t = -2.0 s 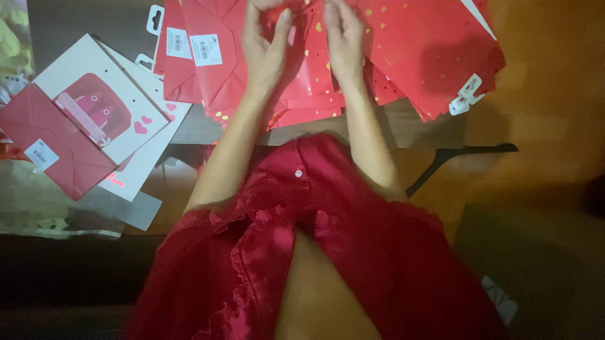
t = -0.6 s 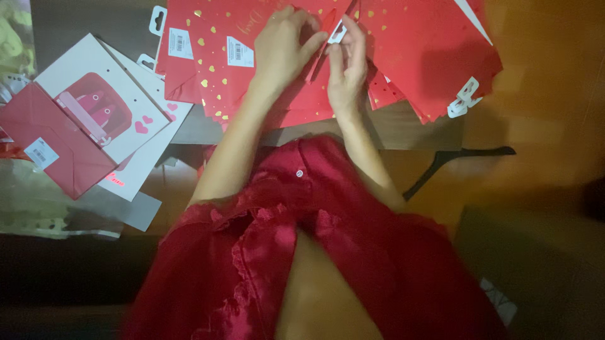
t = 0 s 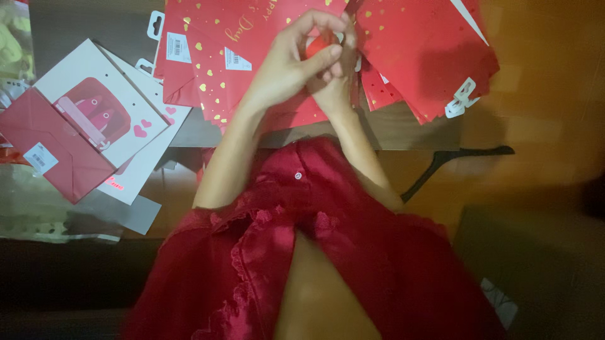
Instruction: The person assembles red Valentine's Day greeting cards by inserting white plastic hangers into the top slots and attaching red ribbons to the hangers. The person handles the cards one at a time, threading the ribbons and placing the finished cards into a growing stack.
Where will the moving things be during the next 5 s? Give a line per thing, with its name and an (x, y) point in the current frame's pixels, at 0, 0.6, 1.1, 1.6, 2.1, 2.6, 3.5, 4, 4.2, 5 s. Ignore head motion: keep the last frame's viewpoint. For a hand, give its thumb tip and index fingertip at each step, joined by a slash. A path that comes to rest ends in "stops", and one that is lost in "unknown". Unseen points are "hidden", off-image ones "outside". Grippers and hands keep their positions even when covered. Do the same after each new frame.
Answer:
red Valentine gift bag with gold hearts: (265, 49) (258, 48) (252, 49) (251, 47) (250, 47) (249, 46) (250, 46) (248, 46) (247, 47) (240, 45)
red ribbon: (318, 45) (296, 7) (290, 33) (288, 35) (290, 35) (292, 34) (293, 36) (286, 33) (287, 35) (278, 28)
left hand: (337, 47)/(342, 29) (314, 26)/(316, 3) (305, 26)/(303, 26) (305, 26)/(305, 17) (304, 26)/(302, 21) (303, 26)/(301, 21) (307, 27)/(305, 19) (300, 21)/(299, 19) (303, 22)/(303, 13) (291, 8)/(291, 7)
right hand: (302, 53)/(328, 23) (314, 65)/(316, 47) (331, 36)/(330, 13) (316, 29)/(319, 26) (319, 40)/(318, 33) (318, 36)/(319, 30) (321, 28)/(324, 24) (316, 29)/(317, 25) (321, 29)/(323, 24) (311, 26)/(314, 25)

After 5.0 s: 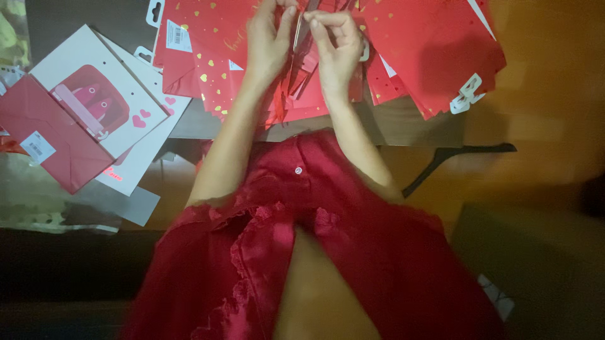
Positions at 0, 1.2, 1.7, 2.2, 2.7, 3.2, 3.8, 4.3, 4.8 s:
red Valentine gift bag with gold hearts: (242, 34) (241, 34) (240, 35) (241, 34) (247, 29) (248, 27) (246, 22) (243, 21) (241, 22)
red ribbon: (281, 17) (283, 17) (283, 18) (279, 14) (300, 23) (299, 18) (300, 14) (297, 18) (295, 32)
left hand: outside (298, 2)/outside (298, 3)/outside outside (300, 64)/(296, 46) (307, 34)/(304, 29) (303, 39)/(304, 28) (299, 34)/(301, 27) (297, 35)/(300, 18)
right hand: (315, 15)/(318, 14) (314, 14)/(313, 5) (317, 2)/outside (312, 13)/(310, 7) (317, 32)/(323, 5) (315, 51)/(322, 39) (315, 45)/(322, 42) (308, 37)/(315, 37) (312, 31)/(318, 31)

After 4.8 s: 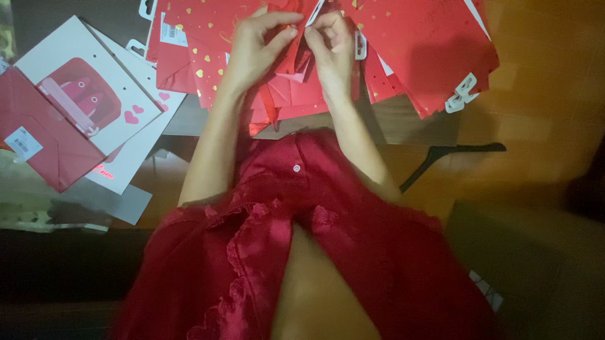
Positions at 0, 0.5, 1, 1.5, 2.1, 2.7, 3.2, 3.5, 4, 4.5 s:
red Valentine gift bag with gold hearts: (236, 17) (234, 17) (227, 19) (223, 24) (224, 23) (228, 22) (228, 21) (229, 21) (296, 34) (319, 35)
red ribbon: (291, 28) (290, 34) (279, 26) (278, 28) (283, 30) (281, 28) (284, 27) (281, 22) (275, 28) (283, 19)
left hand: (293, 31)/(296, 15) (290, 25)/(291, 19) (281, 13)/(281, 14) (280, 7)/(278, 19) (279, 13)/(276, 9) (283, 23)/(285, 13) (288, 28)/(287, 27) (277, 17)/(277, 20) (251, 7)/(248, 5) (285, 17)/(291, 12)
right hand: (308, 28)/(315, 27) (311, 31)/(315, 28) (301, 32)/(304, 30) (295, 34)/(299, 33) (293, 33)/(299, 29) (291, 32)/(297, 31) (298, 40)/(304, 41) (302, 36)/(306, 43) (332, 33)/(339, 19) (351, 54)/(354, 57)

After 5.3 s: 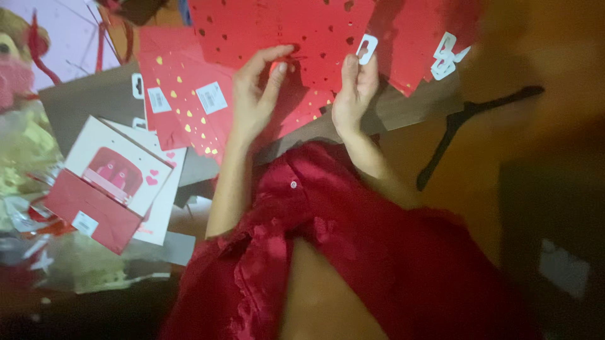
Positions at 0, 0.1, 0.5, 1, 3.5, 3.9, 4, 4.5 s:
red Valentine gift bag with gold hearts: (282, 28) (283, 23) outside outside (365, 16) stops
red ribbon: (280, 67) (281, 64) (313, 30) outside hidden hidden hidden hidden
left hand: (284, 65)/(289, 49) (285, 63)/(289, 47) (306, 38)/(312, 12) (367, 19)/outside (248, 51)/(233, 33) (289, 73)/(261, 46) (295, 76)/(257, 47) (338, 113)/(311, 53)
right hand: (353, 57)/(348, 55) (353, 58)/(347, 58) (368, 53)/(362, 53) (440, 32)/(469, 13) unknown

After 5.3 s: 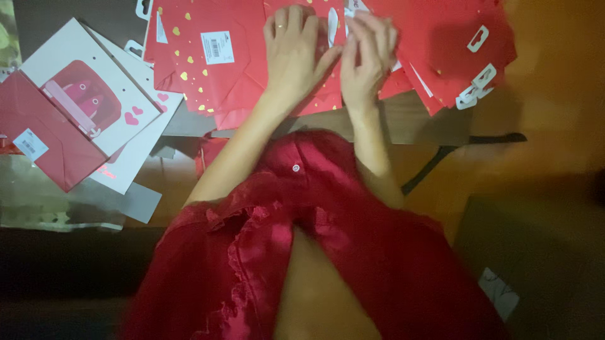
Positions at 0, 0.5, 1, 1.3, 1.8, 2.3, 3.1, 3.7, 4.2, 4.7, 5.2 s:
red Valentine gift bag with gold hearts: (265, 52) (263, 45) (251, 41) (258, 48) (256, 54) (256, 55) (255, 55) (254, 57) (245, 53) (248, 52) (250, 51)
white satin ribbon: (333, 26) (331, 35) (303, 11) (321, 42) (306, 37) (308, 46) (307, 49) (296, 43) (285, 19) (287, 23) (293, 23)
left hand: (339, 51)/(321, 24) (335, 42)/(330, 44) (281, 15)/outside (327, 52)/(319, 22) (326, 29)/(311, 29) (326, 50)/(311, 46) (324, 58)/(312, 51) (322, 42)/(316, 24) outside (303, 7)/(302, 6) (312, 14)/(309, 8)
right hand: (352, 35)/(352, 19) (326, 53)/(332, 9) (320, 53)/(356, 12) (346, 39)/(361, 11) (350, 39)/(347, 30) (341, 54)/(339, 47) (335, 56)/(334, 52) (353, 40)/(346, 33) (318, 38)/(313, 26) (320, 15)/(318, 6) (316, 11)/outside

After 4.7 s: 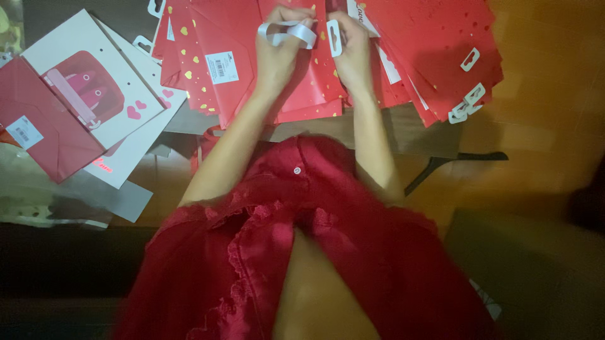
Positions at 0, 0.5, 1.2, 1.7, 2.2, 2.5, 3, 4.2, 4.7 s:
white satin ribbon: (293, 33) (299, 33) (299, 42) (300, 42) (302, 43) (299, 41) (297, 37) (310, 44) (317, 46)
left hand: (310, 19)/(309, 18) (318, 27)/(315, 21) (310, 36)/(310, 28) (310, 36)/(310, 30) (312, 36)/(311, 34) (310, 32)/(309, 29) (311, 29)/(308, 22) (306, 55)/(311, 34) (323, 54)/(317, 49)
right hand: (324, 28)/(322, 20) (321, 25)/(324, 11) (325, 32)/(327, 24) (328, 36)/(329, 30) (334, 34)/(332, 22) (328, 28)/(328, 17) (359, 17)/(338, 12) (347, 54)/(338, 53) (337, 39)/(331, 19)

